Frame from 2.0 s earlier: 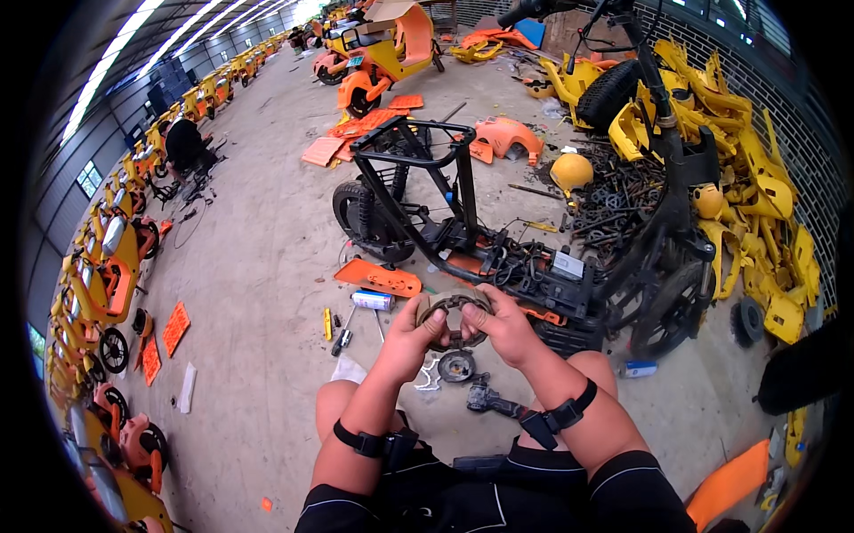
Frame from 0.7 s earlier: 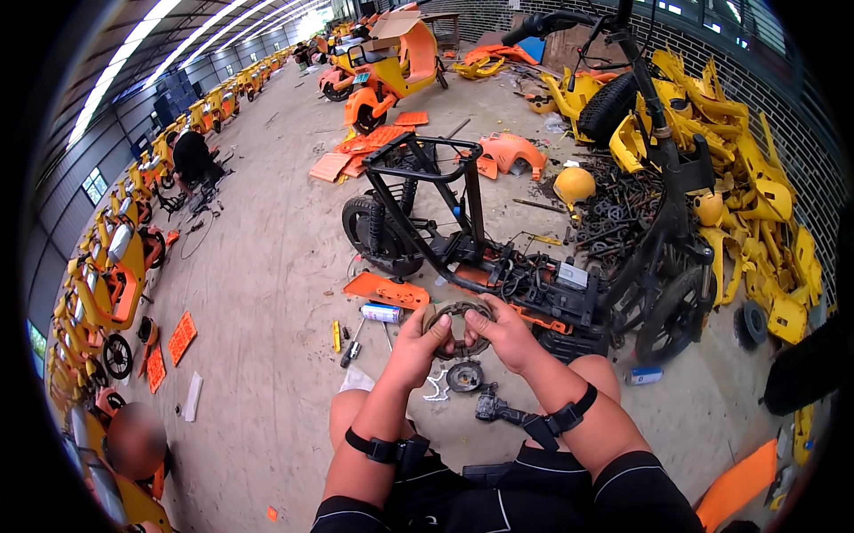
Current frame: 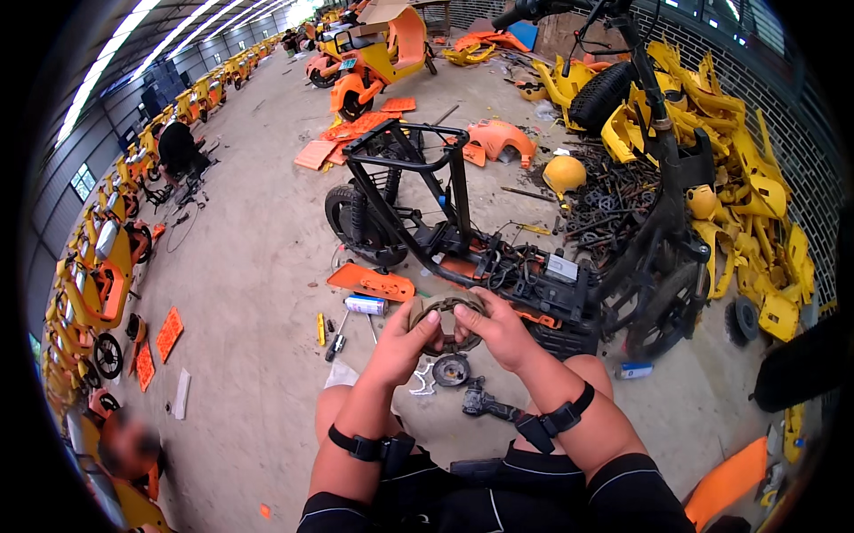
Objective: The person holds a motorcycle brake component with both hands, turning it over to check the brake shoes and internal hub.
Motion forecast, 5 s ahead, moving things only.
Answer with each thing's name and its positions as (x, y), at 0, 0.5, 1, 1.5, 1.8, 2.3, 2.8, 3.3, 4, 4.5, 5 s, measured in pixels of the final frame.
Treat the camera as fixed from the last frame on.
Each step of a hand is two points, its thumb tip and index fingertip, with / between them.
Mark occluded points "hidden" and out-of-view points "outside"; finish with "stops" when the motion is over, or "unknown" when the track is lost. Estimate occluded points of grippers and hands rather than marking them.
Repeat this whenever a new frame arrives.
ring-shaped metal brake shoe assembly: (447, 322) (455, 340) (452, 319) (450, 327) (443, 319) (445, 323) (451, 316) (451, 313) (453, 313) (426, 300) (428, 300)
left hand: (435, 314)/(439, 313) (446, 328)/(447, 325) (440, 310)/(442, 306) (438, 315)/(440, 314) (434, 306)/(436, 306) (439, 312)/(440, 312) (447, 305)/(446, 307) (453, 317)/(441, 306) (458, 321)/(448, 303) (409, 293)/(416, 296) (403, 288)/(413, 293)
right hand: (457, 308)/(455, 309) (466, 324)/(460, 322) (458, 305)/(453, 303) (458, 312)/(452, 309) (454, 304)/(448, 303) (459, 305)/(452, 309) (460, 295)/(455, 298) (480, 280)/(452, 287) (482, 281)/(454, 290) (442, 318)/(431, 321) (441, 318)/(437, 322)

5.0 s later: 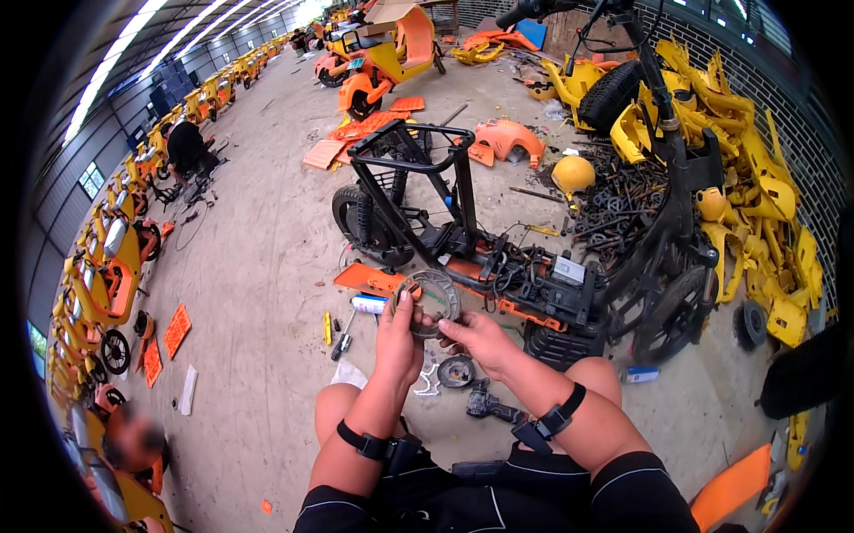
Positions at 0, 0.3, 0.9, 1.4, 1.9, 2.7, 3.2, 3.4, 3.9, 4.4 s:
ring-shaped metal brake shoe assembly: (428, 304) (426, 305) (424, 302) (428, 301) (432, 304) (433, 313) (436, 316) (439, 319) (439, 316) (446, 310)
left hand: (403, 292)/(414, 298) (398, 294)/(412, 294) (392, 295)/(409, 297) (399, 295)/(414, 298) (388, 291)/(404, 291) (396, 296)/(414, 302) (401, 299)/(419, 302) (405, 299)/(422, 300) (428, 306)/(421, 297) (427, 305)/(423, 298)
right hand: (442, 322)/(438, 326) (442, 322)/(437, 328) (442, 324)/(439, 327) (447, 322)/(444, 323) (451, 324)/(450, 321) (445, 342)/(437, 318) (444, 344)/(434, 325) (444, 346)/(436, 329) (445, 346)/(438, 327) (456, 336)/(447, 318)

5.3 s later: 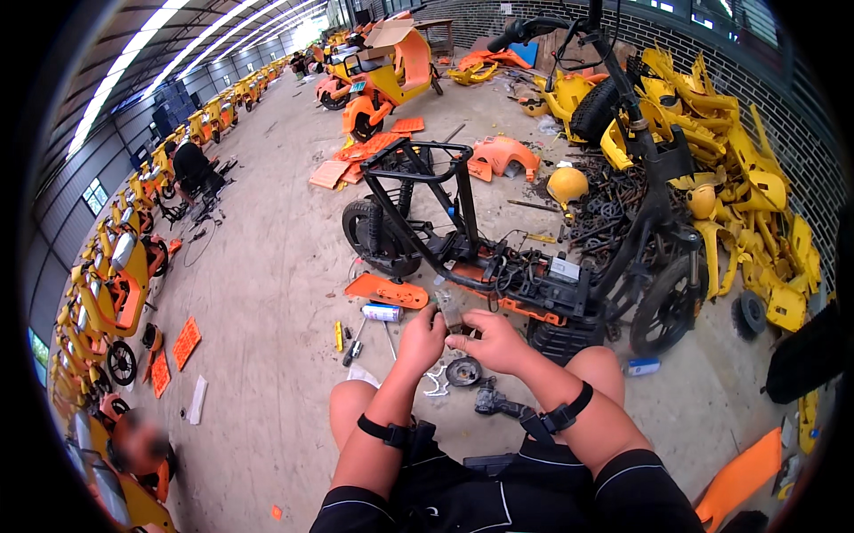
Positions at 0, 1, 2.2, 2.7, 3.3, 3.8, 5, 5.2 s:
ring-shaped metal brake shoe assembly: (447, 324) (470, 284) (451, 301) (457, 284) (462, 283) (462, 293) stops
left hand: (442, 315)/(440, 306) (426, 283)/(438, 287) (426, 303)/(426, 302) (429, 289)/(430, 289) (437, 289)/(435, 284) (441, 299)/(433, 294) (436, 296)/(432, 305) (439, 298)/(434, 305)
right hand: (451, 343)/(453, 325) (487, 276)/(471, 279) (473, 295)/(475, 289) (478, 279)/(479, 276) (488, 278)/(485, 273) (485, 298)/(489, 287) (471, 299)/(478, 285) (473, 300)/(478, 287)

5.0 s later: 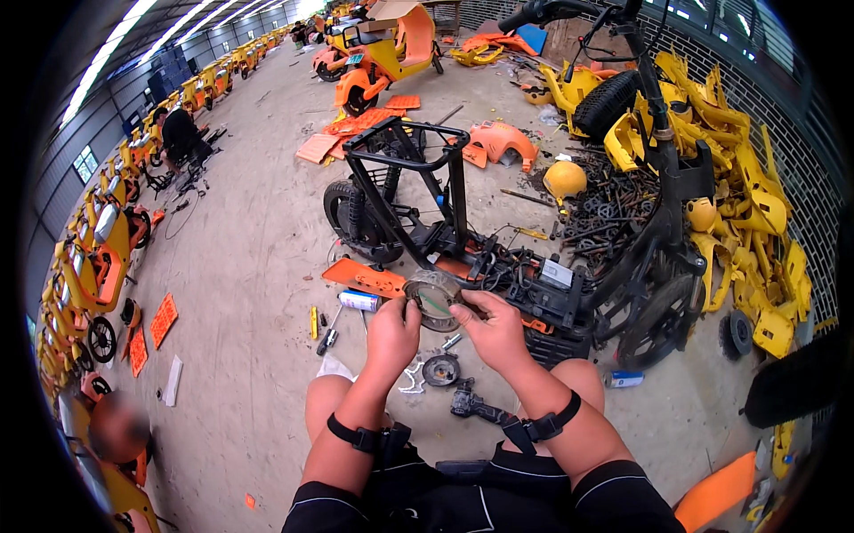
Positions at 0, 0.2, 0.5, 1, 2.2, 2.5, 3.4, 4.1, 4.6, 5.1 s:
ring-shaped metal brake shoe assembly: (434, 301) (437, 303) (435, 309) (436, 318) (434, 317) (428, 319) (429, 317) (448, 308) (441, 321) (432, 338)
left hand: (413, 303)/(408, 311) (416, 305)/(411, 312) (417, 306)/(411, 314) (419, 312)/(417, 312) (419, 310)/(418, 304) (407, 313)/(405, 306) (412, 306)/(409, 303) (423, 313)/(416, 311) (415, 321)/(413, 315) (424, 340)/(418, 331)
right hand: (452, 312)/(461, 295) (455, 313)/(461, 297) (454, 319)/(459, 304) (447, 344)/(439, 322) (443, 344)/(436, 321) (437, 344)/(442, 321) (439, 334)/(447, 321) (472, 302)/(470, 295) (466, 316)/(465, 308) (444, 343)/(439, 317)

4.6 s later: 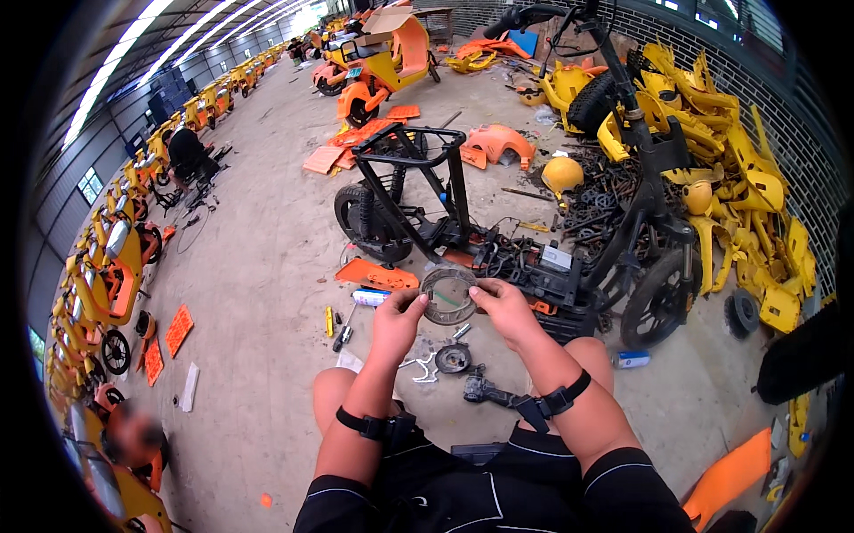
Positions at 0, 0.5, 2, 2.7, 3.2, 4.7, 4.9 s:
ring-shaped metal brake shoe assembly: (448, 296) (441, 315) (450, 311) (451, 300) (449, 323) (443, 313) (445, 323)
left hand: (425, 296)/(423, 292) (434, 317)/(429, 309) (442, 316)/(436, 298) (439, 293)/(436, 278) (440, 314)/(434, 300) (437, 303)/(437, 287) (438, 313)/(437, 295)
right hand: (471, 290)/(470, 285) (452, 319)/(447, 296) (453, 308)/(455, 295) (462, 284)/(455, 276) (456, 314)/(450, 297) (456, 299)/(450, 286) (457, 310)/(451, 296)

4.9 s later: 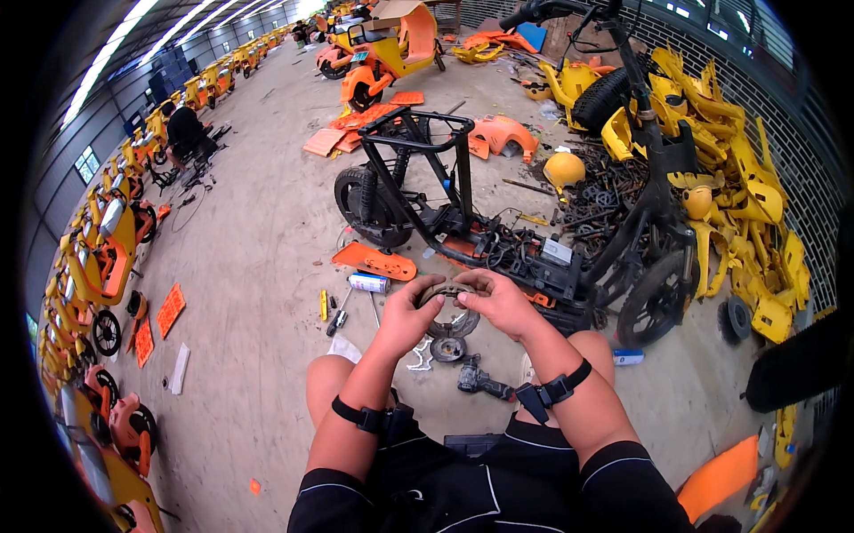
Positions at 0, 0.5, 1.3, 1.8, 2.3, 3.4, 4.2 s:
right hand: (462, 296)/(456, 282) (460, 294)/(454, 280) (464, 286)/(458, 270) (465, 307)/(461, 290) (463, 294)/(458, 274) (460, 314)/(454, 291) (460, 290)/(452, 272)

